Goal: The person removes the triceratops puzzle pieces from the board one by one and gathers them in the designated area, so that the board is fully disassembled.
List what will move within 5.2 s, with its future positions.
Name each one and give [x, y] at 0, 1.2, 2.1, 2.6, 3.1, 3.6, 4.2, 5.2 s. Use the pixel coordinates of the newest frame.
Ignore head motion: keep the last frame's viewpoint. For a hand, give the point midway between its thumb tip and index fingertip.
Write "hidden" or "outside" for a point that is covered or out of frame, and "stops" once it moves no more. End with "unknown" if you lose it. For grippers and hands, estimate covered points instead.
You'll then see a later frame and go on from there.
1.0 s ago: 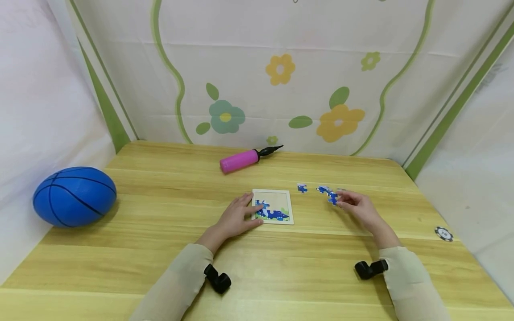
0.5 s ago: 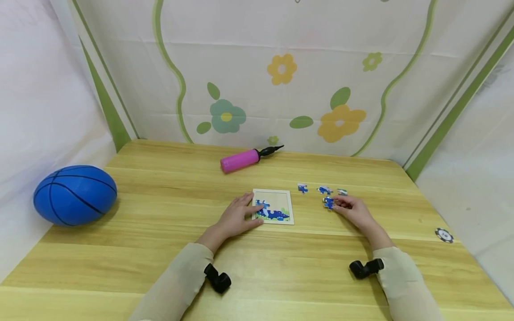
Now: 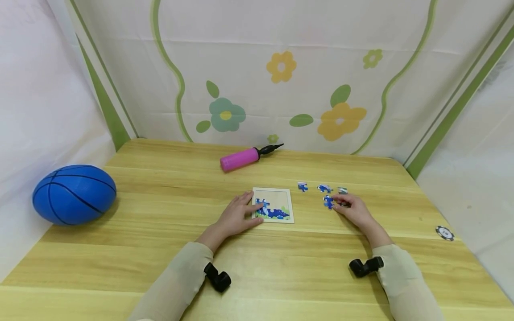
light blue and white jigsaw piece: [262, 202] [262, 202] [262, 202] [262, 202] [261, 204] [261, 203] [262, 203] [305, 192]
right hand: [334, 202] [298, 189] [267, 204] [265, 205] [264, 206] [265, 205] [265, 204] [308, 194]

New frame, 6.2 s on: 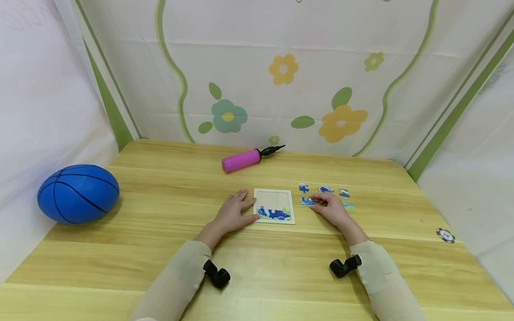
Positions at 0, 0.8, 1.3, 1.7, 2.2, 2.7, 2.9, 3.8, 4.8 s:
blue and green corner jigsaw piece: [286, 214] [286, 214] [286, 214] [286, 214] [286, 214] [286, 214] [286, 214] [286, 213] [313, 207]
right hand: [311, 202] [309, 199] [290, 216] [287, 219] [287, 219] [287, 219] [287, 219] [289, 216] [317, 208]

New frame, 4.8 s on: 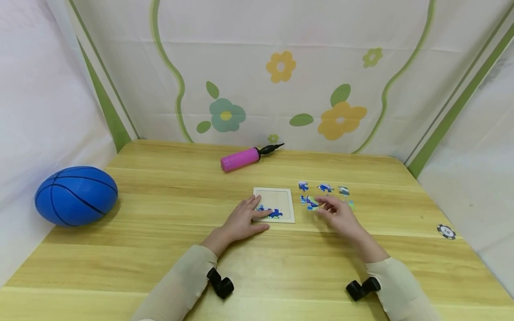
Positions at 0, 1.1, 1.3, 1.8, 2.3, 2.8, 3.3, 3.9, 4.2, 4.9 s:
blue and green corner jigsaw piece: [312, 205] [357, 220] [355, 221] stops
right hand: [317, 206] [364, 221] [362, 222] [362, 223] [361, 210] [332, 198] [293, 202] [277, 214] stops

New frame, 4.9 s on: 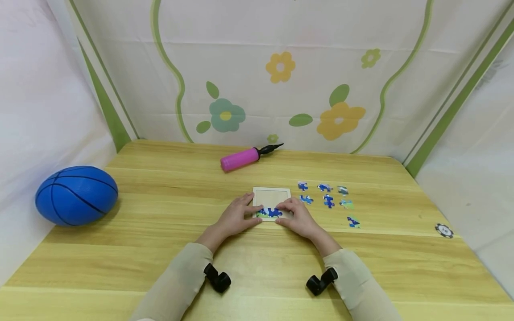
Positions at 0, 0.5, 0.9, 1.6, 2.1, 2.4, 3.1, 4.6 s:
wide dark blue edge jigsaw piece: [275, 213] [275, 212] [275, 212] [276, 210] [309, 202] [330, 206] [336, 217] [334, 218]
right hand: [275, 216] [275, 216] [276, 215] [279, 211] [314, 204] [335, 208] [342, 218] [331, 199]

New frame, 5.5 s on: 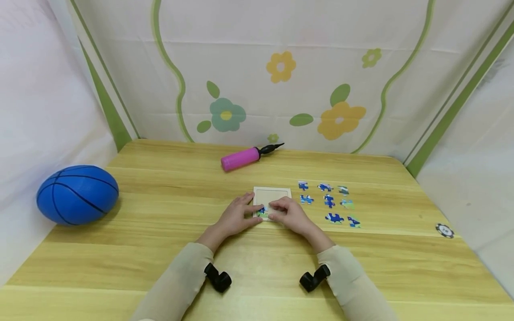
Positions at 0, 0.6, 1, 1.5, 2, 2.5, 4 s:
green, white and blue corner jigsaw piece: [263, 212] [263, 212] [262, 210] [262, 211] [261, 210] [273, 208] hidden

